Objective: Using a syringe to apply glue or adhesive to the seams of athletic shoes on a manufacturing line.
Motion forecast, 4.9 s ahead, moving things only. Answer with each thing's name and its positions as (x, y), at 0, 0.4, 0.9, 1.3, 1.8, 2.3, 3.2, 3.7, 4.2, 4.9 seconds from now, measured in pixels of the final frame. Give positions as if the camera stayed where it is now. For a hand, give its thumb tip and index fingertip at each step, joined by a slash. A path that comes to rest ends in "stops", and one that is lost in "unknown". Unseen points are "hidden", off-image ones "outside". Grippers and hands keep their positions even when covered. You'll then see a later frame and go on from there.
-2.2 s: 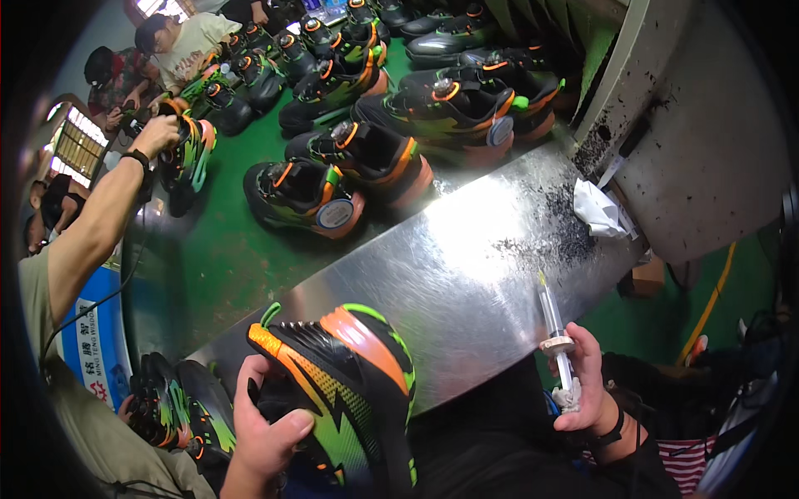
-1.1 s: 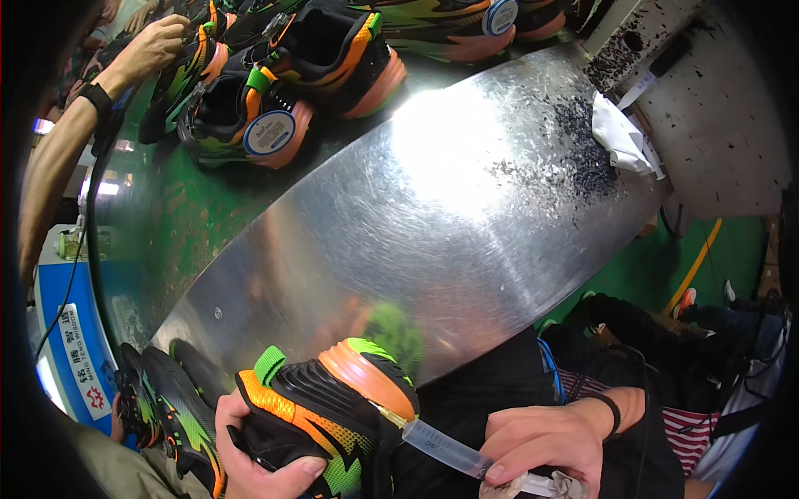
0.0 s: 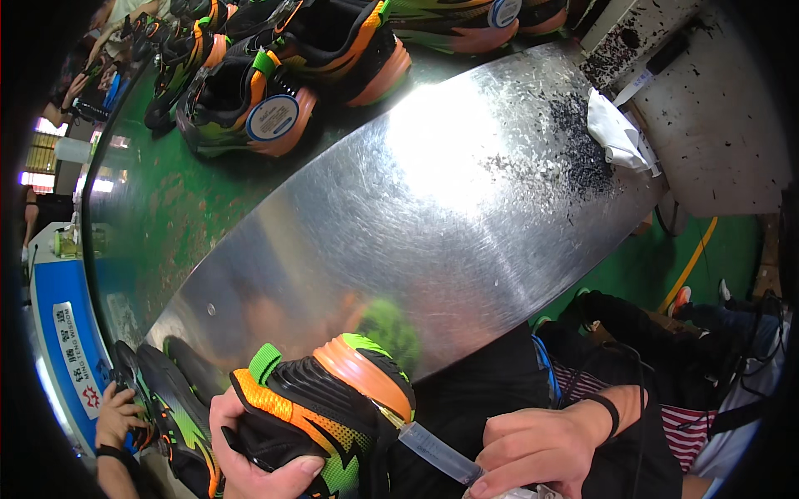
glue syringe: (459, 464) (463, 466) (496, 432) (522, 317) (522, 303) (520, 292) (551, 285) (569, 290) (573, 346) (441, 458)
black, green and orange sneaker: (325, 415) (331, 415) (332, 405) (80, 324) (168, 208) (191, 177) stops
black, green and orange sneaker with tag: (177, 415) (177, 415) (177, 415) (177, 415) (177, 415) (177, 415) (252, 389) (285, 401) (286, 405) (271, 411)
right hand: outside/(478, 489) outside/(481, 494) outside/(508, 483) (517, 418)/(519, 312) (519, 401)/(536, 296) (504, 399)/(523, 279) (540, 404)/(559, 266) (552, 419)/(580, 277) (609, 480)/(592, 339) outside/(438, 470)

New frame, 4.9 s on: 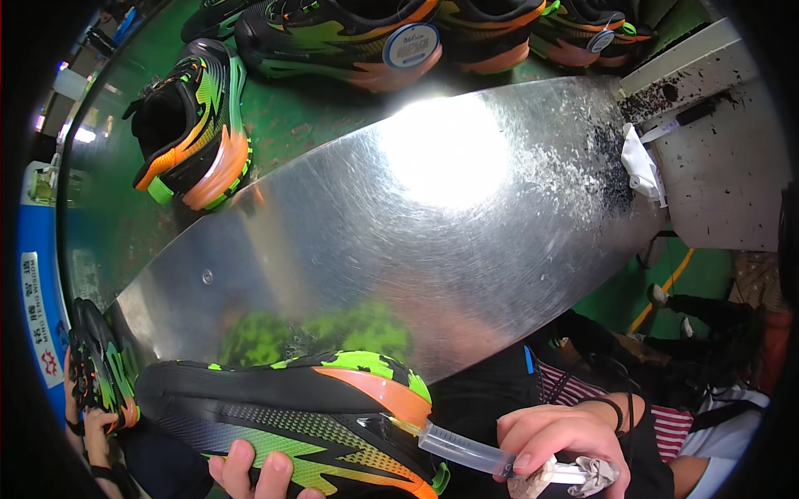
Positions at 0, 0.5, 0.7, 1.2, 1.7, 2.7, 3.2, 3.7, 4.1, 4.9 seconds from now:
glue syringe: (493, 460) (497, 477) (496, 479) (500, 481) (525, 473) (567, 339) (568, 337) (572, 341) (529, 406) (443, 441)
black, green and orange sneaker with tag: (293, 424) (301, 428) (302, 430) (328, 428) (324, 441) (328, 425) (307, 397) (313, 398) (303, 388) (277, 373)
left hand: (321, 491)/(310, 489) (318, 488)/(306, 491) (314, 488)/(300, 490) outside/(275, 477) (315, 478)/(259, 478) (292, 481)/(212, 376) (241, 460)/(194, 381) (266, 469)/(210, 396) (297, 482)/(218, 408) (292, 494)/(218, 414)
right hand: outside/(508, 471) outside/(522, 496) outside outside/(532, 494) outside/(557, 492) (556, 451)/(584, 322) (555, 447)/(585, 320) (561, 452)/(589, 321) outside/(546, 414) outside/(469, 460)

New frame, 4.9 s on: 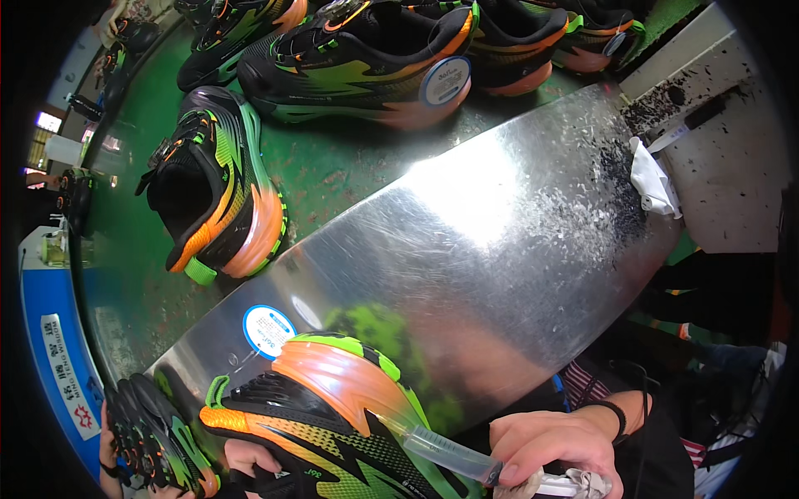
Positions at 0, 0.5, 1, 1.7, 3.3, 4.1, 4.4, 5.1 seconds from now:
glue syringe: (477, 465) (479, 482) (491, 490) (515, 498) (576, 355) (582, 342) (585, 342) (579, 353)
black, green and orange sneaker with tag: (331, 427) (327, 437) (339, 440) (360, 458) (229, 130) stops
black, green and orange sneaker: hidden hidden hidden (172, 458) (172, 458) (172, 458) (172, 458) (214, 447)
left hand: outside/(278, 462) outside/(271, 461) outside/(277, 459) outside/(269, 446) (117, 225)/(156, 218) outside/(188, 491) (217, 497)/(198, 489) outside/(214, 484)
right hand: outside/(498, 481) outside outside outside (596, 445)/(578, 329) (611, 435)/(585, 304) (612, 433)/(586, 306) (590, 444)/(581, 338)

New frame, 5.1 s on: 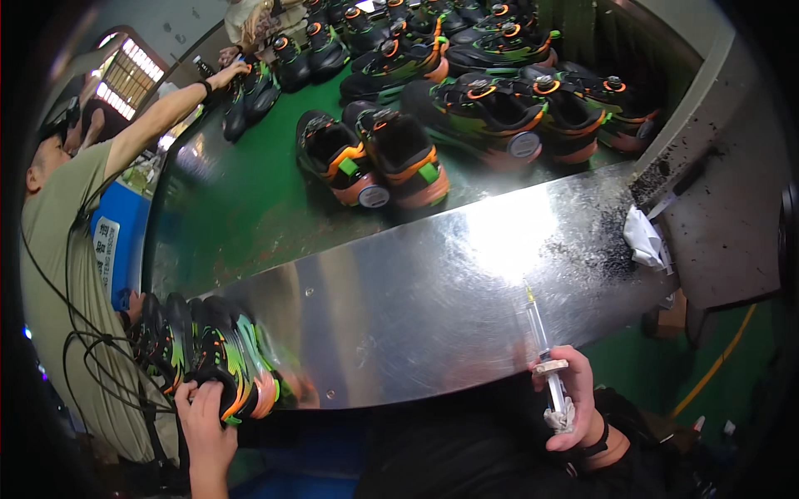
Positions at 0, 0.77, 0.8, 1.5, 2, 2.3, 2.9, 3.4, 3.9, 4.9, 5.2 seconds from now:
glue syringe: (548, 362) (581, 341) (579, 342) (568, 380) (471, 429) (460, 422) (469, 430) (475, 429) (572, 376) (548, 376) (555, 379)
black, green and orange sneaker: (240, 362) (322, 355) (323, 360) (351, 375) (346, 369) (347, 367) (350, 375) (344, 369) (313, 336) stops
left hand: (226, 420)/(219, 389) (309, 398)/(283, 347) (316, 398)/(295, 358) (352, 424)/(338, 402) (344, 431)/(344, 417) (342, 435)/(348, 422) (349, 435)/(339, 421) (348, 435)/(337, 408) (302, 378)/(260, 327) (287, 360)/(263, 334) (283, 366)/(264, 339)
right hand: (545, 454)/(552, 351) (562, 434)/(581, 335) (565, 433)/(585, 333) (573, 480)/(576, 366) (597, 466)/(480, 425) (584, 457)/(469, 422) (593, 471)/(478, 429) (590, 483)/(481, 431) (623, 450)/(583, 363) (593, 447)/(560, 357) (601, 459)/(562, 361)

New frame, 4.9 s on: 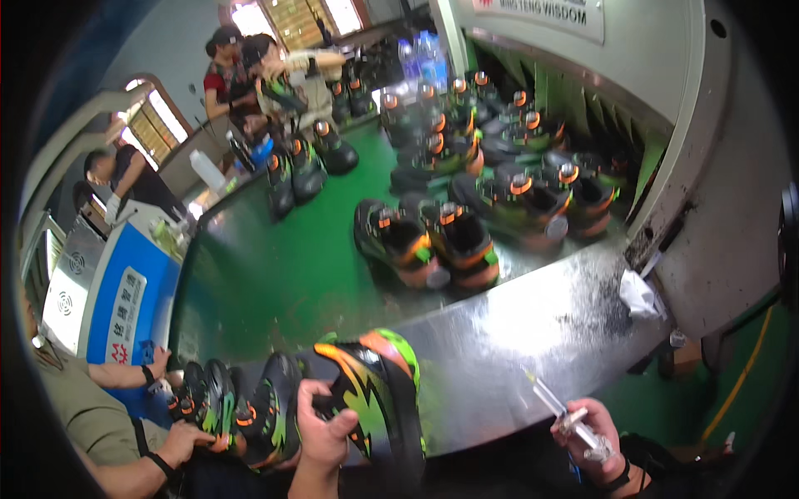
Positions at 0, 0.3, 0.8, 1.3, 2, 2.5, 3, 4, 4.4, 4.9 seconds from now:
glue syringe: (564, 417) (569, 418) (571, 405) (570, 419) (508, 456) (505, 455) (504, 463) (568, 396) (561, 405) (554, 412)
black, green and orange sneaker: (372, 399) (374, 402) (406, 440) (418, 444) (424, 438) (423, 437) (425, 440) (324, 280) (376, 280) (388, 273)
left hand: (354, 416)/(326, 397) (353, 420)/(327, 400) (383, 447)/(359, 427) (406, 466)/(365, 441) (424, 487)/(382, 445) (424, 483)/(382, 443) (428, 482)/(384, 442) (311, 322)/(298, 259) (353, 288)/(378, 254) (262, 432)/(246, 402)
right hand: (605, 465)/(573, 402) (614, 473)/(575, 405) (574, 480)/(579, 390) (561, 497)/(574, 410) outside/(517, 452) outside/(515, 453) outside/(513, 465) (578, 466)/(574, 390) (568, 471)/(567, 396) (562, 487)/(559, 407)

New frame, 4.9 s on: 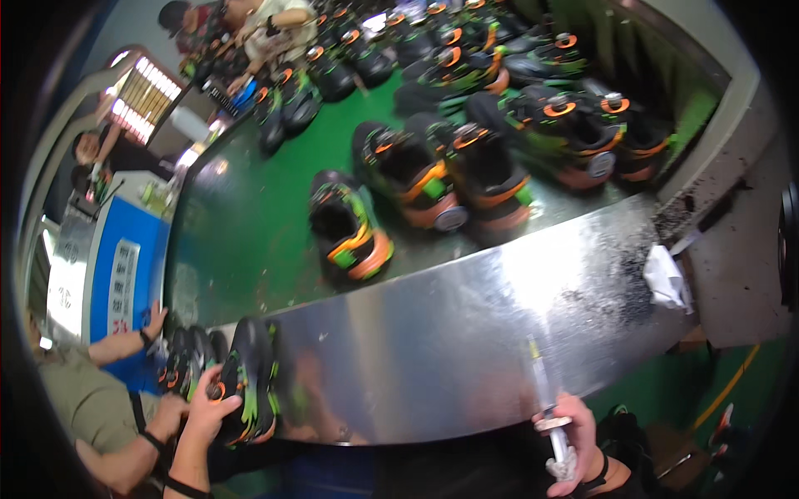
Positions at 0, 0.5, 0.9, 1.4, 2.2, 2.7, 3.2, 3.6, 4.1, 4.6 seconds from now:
glue syringe: (549, 414) (578, 410) (575, 406) (582, 402) (527, 480) (500, 477) (497, 472) (504, 479) (499, 489) (492, 495)
black, green and orange sneaker with tag: (250, 380) (358, 354) (371, 363) (387, 388) (383, 407) (380, 408) (376, 407) (378, 409) (383, 405) (386, 405)
left hand: (238, 401)/(225, 369) (323, 373)/(324, 338) (333, 399)/(369, 376) (366, 432)/(374, 409) (378, 453)/(374, 445) (377, 470)/(373, 455) (377, 470)/(375, 456) (379, 473)/(373, 456) (378, 459)/(372, 449) (380, 456)/(372, 445)
right hand: outside/(555, 410) (574, 437)/(579, 412) outside/(581, 403) (547, 492)/(588, 397) outside/(538, 483) outside/(503, 477) outside/(502, 473) outside/(512, 483) outside/(506, 497) outside

